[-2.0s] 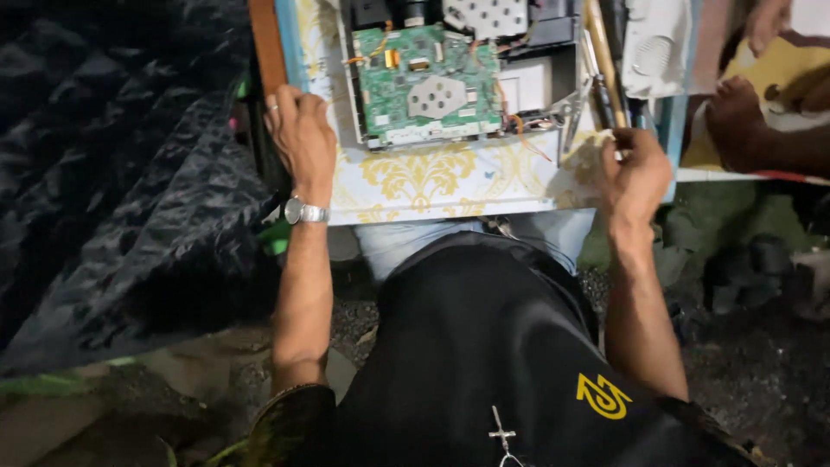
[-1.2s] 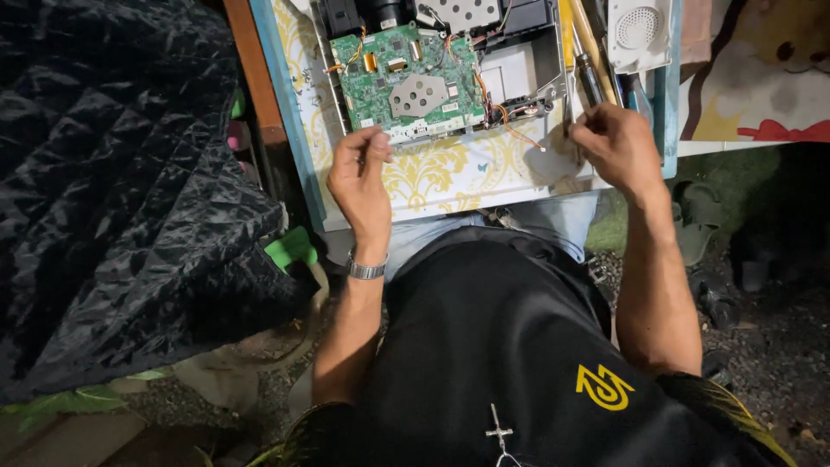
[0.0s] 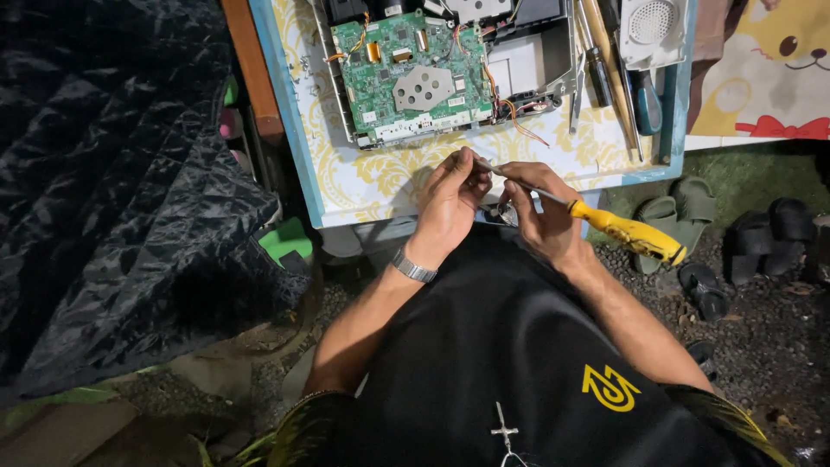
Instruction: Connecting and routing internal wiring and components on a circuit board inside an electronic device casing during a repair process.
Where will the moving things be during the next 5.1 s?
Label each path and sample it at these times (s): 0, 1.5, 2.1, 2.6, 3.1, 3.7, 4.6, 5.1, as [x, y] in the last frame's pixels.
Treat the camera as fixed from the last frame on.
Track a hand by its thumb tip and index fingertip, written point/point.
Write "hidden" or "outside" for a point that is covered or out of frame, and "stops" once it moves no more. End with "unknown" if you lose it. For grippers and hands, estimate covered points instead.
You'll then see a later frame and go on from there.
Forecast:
yellow-handled screwdriver: [602, 221] [573, 158] [557, 136] [555, 123] [555, 106] [548, 111] [535, 120] [543, 106]
left hand: [467, 150]/[476, 160] [484, 166]/[497, 158] [480, 169]/[490, 159] [458, 145]/[464, 127] [560, 133]/[564, 90] [429, 129]/[415, 94] [477, 131]/[462, 89] [469, 145]/[445, 112]
right hand: [510, 181]/[504, 170] [515, 131]/[513, 123] [512, 131]/[508, 125] [512, 126]/[515, 125] [549, 141]/[556, 102] [498, 134]/[572, 108] [504, 130]/[579, 114] [534, 98]/[583, 87]

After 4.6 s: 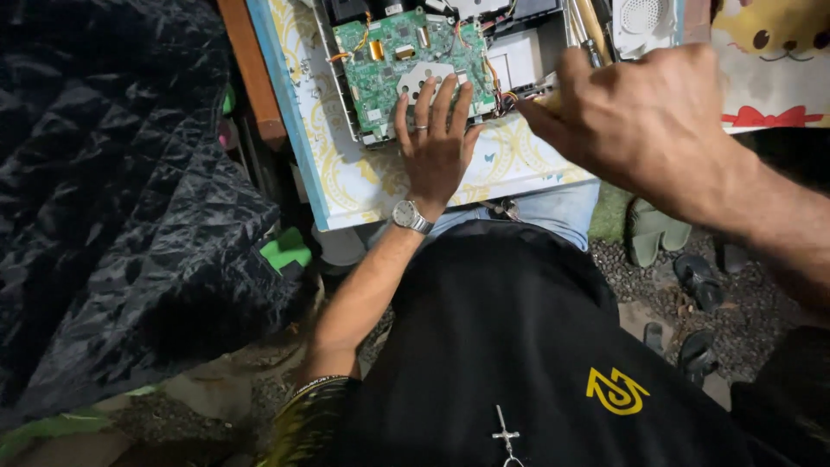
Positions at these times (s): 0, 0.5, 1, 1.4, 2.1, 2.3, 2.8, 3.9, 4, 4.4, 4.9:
yellow-handled screwdriver: [550, 100] [555, 87] [554, 87] [549, 86] [542, 101] [555, 88] [550, 156] [503, 142] [494, 128] [449, 129] [417, 134]
left hand: [481, 124]/[466, 82] [477, 136]/[452, 103] [313, 137]/[313, 133] [315, 131]/[318, 141] [355, 153]/[353, 152] [350, 156]/[347, 149] [408, 155]/[413, 152] [382, 151]/[390, 153] [361, 148]/[384, 142] [347, 163]/[348, 157] [366, 140]/[352, 137]
right hand: [518, 112]/[593, 91] [545, 80]/[595, 65] [529, 134]/[577, 18] [549, 88]/[585, 32] [538, 121]/[577, 84] [520, 96]/[599, 65] [581, 146]/[639, 108] [518, 169]/[554, 141] [505, 139]/[557, 90] [447, 136]/[471, 99] [407, 138]/[426, 117]

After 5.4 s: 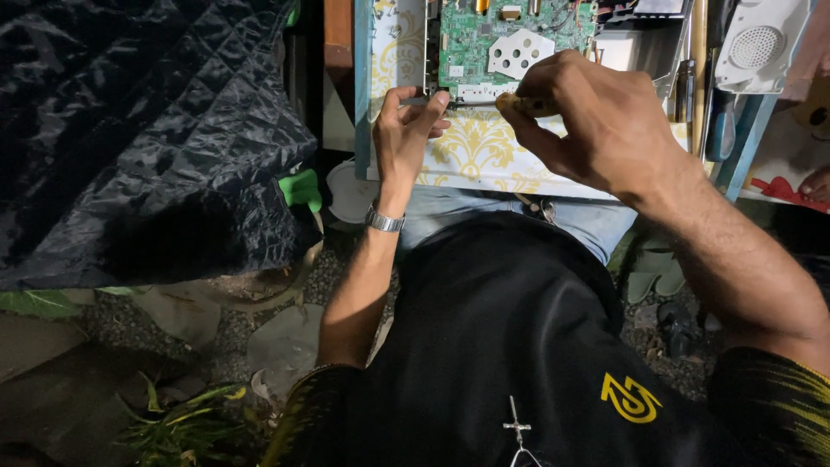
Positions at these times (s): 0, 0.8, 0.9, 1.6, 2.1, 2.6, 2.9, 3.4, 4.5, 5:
left hand: [440, 97]/[422, 91] [445, 106]/[436, 84] [456, 116]/[451, 101] [444, 110]/[468, 99] [375, 58]/[372, 54] [379, 57]/[383, 56] [372, 56]/[376, 57] [377, 62]/[387, 65] [410, 97]/[408, 88] [385, 77]/[389, 63]
right hand: [502, 106]/[532, 92] [482, 90]/[487, 95] [484, 97]/[469, 100] [461, 128]/[555, 114] [479, 106]/[533, 88] [474, 150]/[509, 77] [490, 68]/[532, 62] [494, 98]/[498, 84] [477, 83]/[517, 85] [463, 87]/[533, 113]

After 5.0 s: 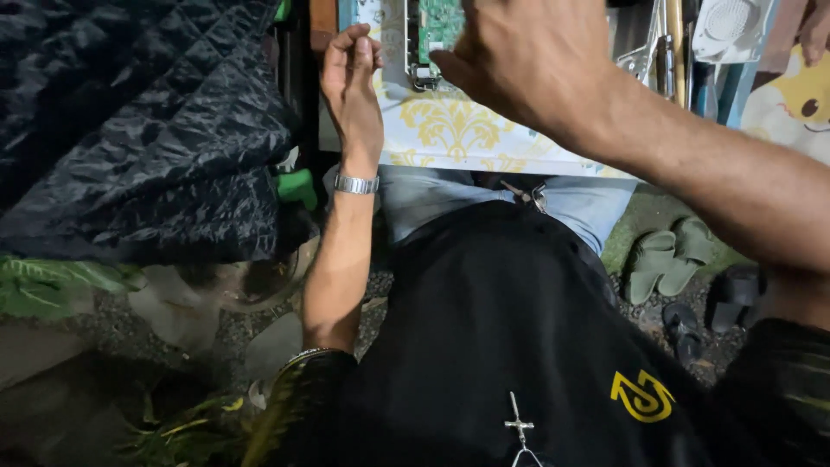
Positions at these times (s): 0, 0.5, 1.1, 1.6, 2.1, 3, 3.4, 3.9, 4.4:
yellow-handled screwdriver: hidden [455, 45] [616, 37] [643, 47] [644, 52] [630, 58] stops
left hand: [363, 47]/[367, 34] [361, 47]/[364, 30] [423, 70]/[430, 63] [465, 87]/[471, 74] [501, 105]/[509, 88] [469, 116]/[472, 117] [475, 115]/[478, 115] stops
right hand: [437, 49]/[505, 70] [433, 53]/[464, 16] [652, 8]/[703, 3] [693, 18]/[750, 8] [656, 32]/outside [604, 45]/[658, 30] [599, 47]/[650, 30] stops

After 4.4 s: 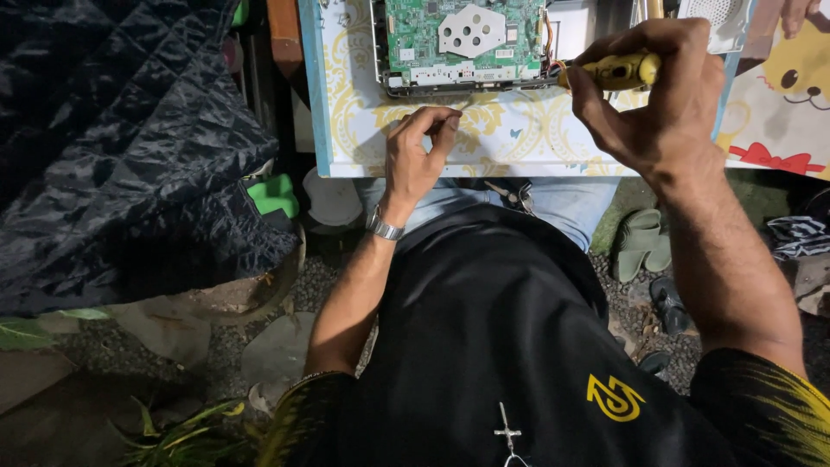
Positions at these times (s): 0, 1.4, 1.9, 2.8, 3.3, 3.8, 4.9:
yellow-handled screwdriver: [604, 73] [557, 74] [546, 70] [552, 68] [551, 83] [541, 86] [566, 90]
left hand: [454, 119]/[457, 118] [475, 81]/[485, 61] [321, 165]/[306, 134] [397, 172]/[388, 178] [365, 242]/[355, 221] [698, 424]/[731, 444] [326, 13]/[320, 16]
right hand: [573, 61]/[625, 44] [542, 78]/[601, 49] [550, 78]/[571, 44] [547, 69]/[600, 36] [530, 113]/[593, 39] [543, 72]/[588, 74] [531, 114]/[638, 78]

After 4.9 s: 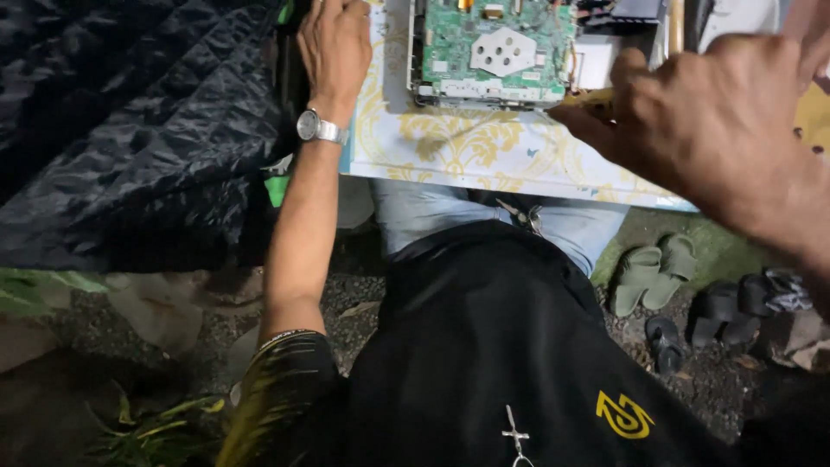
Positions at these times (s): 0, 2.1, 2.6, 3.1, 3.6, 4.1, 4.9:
yellow-handled screwdriver: [591, 100] hidden hidden hidden [674, 97] [653, 96] [651, 102]
left hand: [364, 13]/[359, 15] [505, 77]/[495, 76] [509, 84]/[498, 83] [500, 85]/[499, 76] [531, 96]/[528, 79] [550, 98]/[547, 86] [547, 101]/[542, 93]

